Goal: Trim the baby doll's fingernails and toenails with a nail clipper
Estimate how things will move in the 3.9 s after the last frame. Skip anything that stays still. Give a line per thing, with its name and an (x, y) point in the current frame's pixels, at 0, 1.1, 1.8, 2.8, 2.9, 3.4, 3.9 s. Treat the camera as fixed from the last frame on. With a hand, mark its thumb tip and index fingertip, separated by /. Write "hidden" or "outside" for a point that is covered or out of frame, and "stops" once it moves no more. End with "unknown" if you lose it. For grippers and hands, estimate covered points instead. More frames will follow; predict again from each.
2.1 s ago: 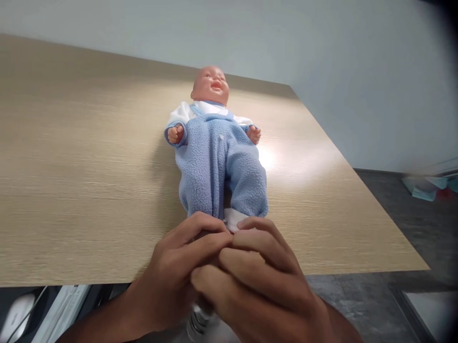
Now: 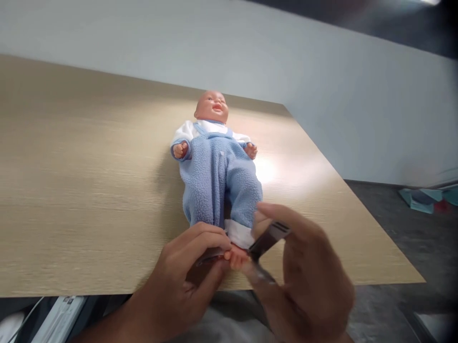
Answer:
metal nail clipper: (266, 244) (197, 153) (197, 155) (191, 127) (189, 130) (193, 149) (196, 146)
left hand: (223, 262)/(234, 256) (241, 267)/(243, 266) (184, 162)/(198, 163) (189, 156)/(189, 155) (187, 155)/(189, 155) (181, 157)/(189, 146) (184, 159)/(189, 145)
right hand: (246, 254)/(256, 204) (195, 162)/(182, 142) (197, 167)/(189, 152) (188, 141)/(189, 124) (191, 142)/(187, 124) (200, 164)/(192, 141) (198, 160)/(193, 138)

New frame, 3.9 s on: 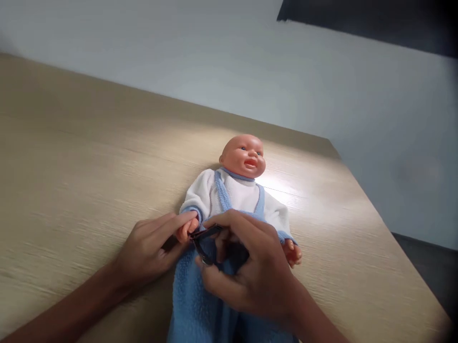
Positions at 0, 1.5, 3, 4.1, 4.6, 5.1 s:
metal nail clipper: (205, 239) (227, 209) (213, 211) (240, 199) (233, 203) (230, 204)
left hand: (188, 232)/(198, 216) (202, 205)/(208, 196) (202, 204)/(206, 197) unknown
right hand: (203, 260)/(202, 233) (222, 218)/(232, 205) (213, 224)/(206, 208) (224, 201)/(237, 200) (221, 202)/(236, 203) (217, 204)/(232, 204)

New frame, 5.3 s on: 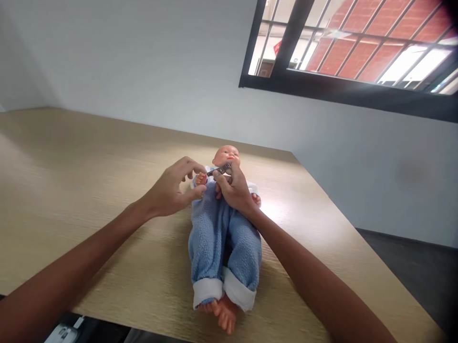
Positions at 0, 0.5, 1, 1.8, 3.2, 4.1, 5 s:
metal nail clipper: (220, 170) (217, 168) (217, 171) (213, 173) (214, 175) (208, 186) (226, 170)
left hand: (210, 181)/(212, 173) (205, 178)/(203, 174) stops
right hand: (213, 171)/(220, 171) (212, 176)/(218, 167) (215, 175)/(219, 169) (209, 181)/(211, 172) (209, 184)/(212, 175) (213, 188)/(206, 188) (221, 168)/(225, 168)

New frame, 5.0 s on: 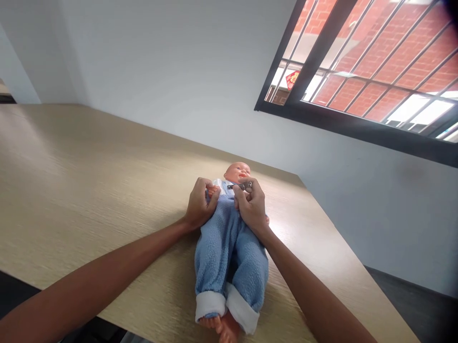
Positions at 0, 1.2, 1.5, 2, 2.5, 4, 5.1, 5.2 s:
metal nail clipper: (240, 187) (222, 196) (221, 199) (219, 200) (216, 202) (221, 200) (283, 165) (301, 161)
left hand: (217, 190)/(213, 188) (214, 192)/(211, 190) (213, 193)/(211, 191) (213, 193)/(210, 192) (217, 194)/(210, 192) (211, 196)/(210, 196) (215, 197)/(214, 197) (216, 198)/(207, 204)
right hand: (235, 184)/(238, 184) (225, 204)/(222, 191) (222, 206)/(221, 195) (224, 207)/(221, 207) (222, 207)/(214, 208) (223, 205)/(220, 195) (274, 169)/(284, 165) (295, 162)/(304, 160)

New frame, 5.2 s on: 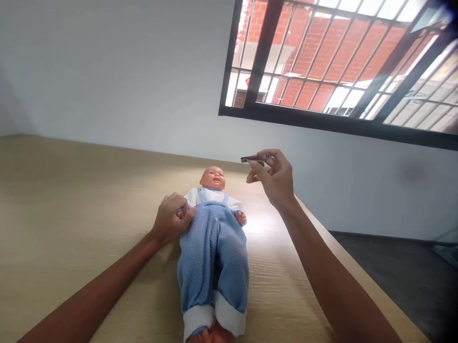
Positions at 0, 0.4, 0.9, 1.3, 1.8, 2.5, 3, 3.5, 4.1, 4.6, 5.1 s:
metal nail clipper: (255, 158) (255, 182) (248, 217) (247, 209) (248, 216) (252, 221) (246, 226) (246, 220) (256, 217) (248, 227) (247, 224)
left hand: (192, 207)/(184, 215) (233, 215)/(238, 212) (242, 216)/(242, 220) (242, 219)/(243, 222) (242, 219)/(243, 222) (243, 221)/(242, 225) (242, 221)/(238, 224) (243, 220)/(238, 223) (245, 211)/(243, 219) (245, 217)/(253, 216) (246, 214)/(247, 220)
right hand: (250, 160)/(258, 157) (251, 183)/(259, 179) (248, 225)/(250, 206) (246, 215)/(241, 199) (247, 224)/(245, 205) (250, 224)/(252, 217) (248, 228)/(244, 228) (243, 224)/(247, 213) (250, 226)/(262, 210) (246, 233)/(250, 222) (249, 228)/(248, 223)

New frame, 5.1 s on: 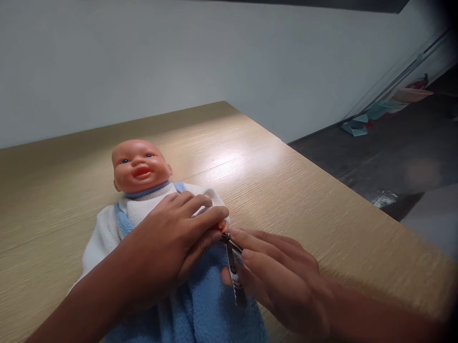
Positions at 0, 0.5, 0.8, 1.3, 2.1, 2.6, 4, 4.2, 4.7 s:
metal nail clipper: (234, 264) (229, 266) (235, 264) (232, 269) (220, 270) (218, 271) (241, 256) (241, 256) (241, 252)
left hand: (223, 229)/(228, 227) (224, 231)/(228, 226) (219, 236)/(228, 226) (218, 233)/(227, 228) (217, 234)/(226, 229) (218, 234)/(226, 228) (222, 231)/(218, 230) stops
right hand: (240, 268)/(236, 267) (244, 275)/(233, 266) (235, 271)/(233, 261) (233, 273)/(239, 274) (232, 267)/(230, 273) (228, 266)/(223, 265) (238, 260)/(238, 257) (238, 260)/(237, 255) (232, 262)/(239, 249)

